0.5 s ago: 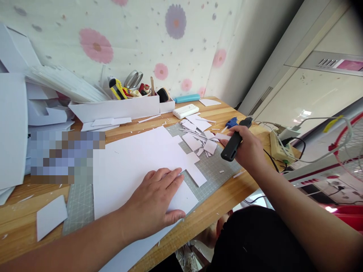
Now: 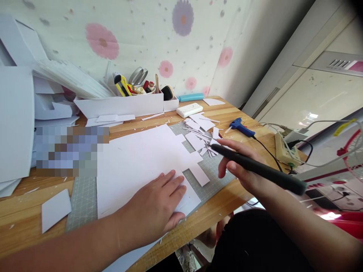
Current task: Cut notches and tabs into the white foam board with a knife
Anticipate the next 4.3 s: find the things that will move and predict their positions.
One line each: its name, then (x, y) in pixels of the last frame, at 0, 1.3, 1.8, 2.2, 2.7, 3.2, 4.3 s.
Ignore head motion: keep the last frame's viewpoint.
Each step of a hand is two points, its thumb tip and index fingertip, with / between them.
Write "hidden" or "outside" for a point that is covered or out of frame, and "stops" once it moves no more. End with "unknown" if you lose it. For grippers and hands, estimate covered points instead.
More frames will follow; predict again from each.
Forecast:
black utility knife: (256, 167) (206, 159) (206, 165) (205, 169) (204, 182) (208, 190) (224, 212)
left hand: (181, 212)/(185, 189) (182, 213)/(179, 190) (181, 223)/(179, 210) (183, 224)/(180, 209) (181, 222)/(179, 211) (180, 221)/(178, 211) (179, 217)/(178, 210)
right hand: (225, 163)/(217, 144) (178, 162)/(181, 154) (178, 166)/(181, 157) (178, 168)/(180, 159) (179, 176)/(178, 166) (185, 182)/(182, 171) (198, 202)/(195, 190)

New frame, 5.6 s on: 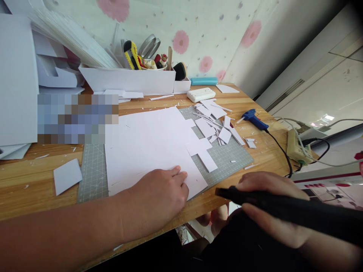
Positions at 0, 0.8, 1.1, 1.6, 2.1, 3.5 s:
black utility knife: (278, 208) (215, 157) (214, 158) (212, 158) (214, 162) (263, 235)
left hand: (183, 197)/(181, 194) (184, 198)/(184, 188) (184, 198)/(185, 188) (184, 200)/(186, 188) (182, 200)/(183, 190) (180, 200)/(182, 191)
right hand: (239, 197)/(238, 191) (190, 152)/(189, 143) (189, 153)/(188, 143) (187, 153)/(186, 143) (189, 157)/(187, 149) (226, 211)/(217, 198)

